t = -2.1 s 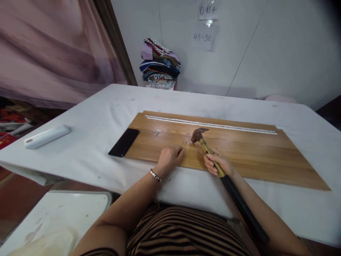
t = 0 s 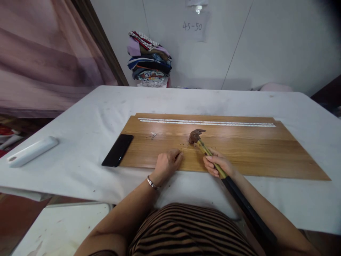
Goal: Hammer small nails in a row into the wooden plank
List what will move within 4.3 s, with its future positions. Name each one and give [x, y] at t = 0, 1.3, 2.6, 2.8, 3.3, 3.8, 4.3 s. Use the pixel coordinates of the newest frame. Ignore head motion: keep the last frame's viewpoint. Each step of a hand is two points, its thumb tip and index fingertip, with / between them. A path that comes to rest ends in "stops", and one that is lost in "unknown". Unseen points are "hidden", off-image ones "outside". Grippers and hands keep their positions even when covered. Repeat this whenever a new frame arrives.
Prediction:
bunch of small silver nails: [152, 136] [152, 136] [153, 136] [154, 138] [155, 144] [157, 143] [159, 145]
left hand: [181, 154]/[178, 161] [180, 154]/[178, 160] [153, 135]/[157, 135] [153, 138]/[156, 138] [150, 144]/[152, 143] [154, 146]/[156, 147] [161, 149]/[163, 149]
right hand: [206, 158]/[204, 154] [206, 158]/[204, 155] [206, 158]/[207, 158] [206, 158]/[208, 158] [207, 157]/[211, 160] [207, 157]/[207, 155] [206, 158]/[205, 155]

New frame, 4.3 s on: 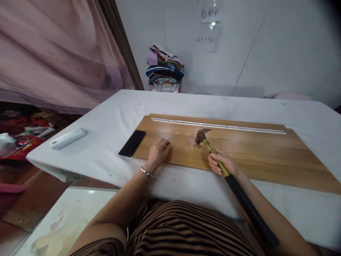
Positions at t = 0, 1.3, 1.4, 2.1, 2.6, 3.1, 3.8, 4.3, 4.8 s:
left hand: [170, 145]/[171, 146] [175, 150]/[175, 153] [184, 157]/[182, 160] [193, 156]/[192, 159] stops

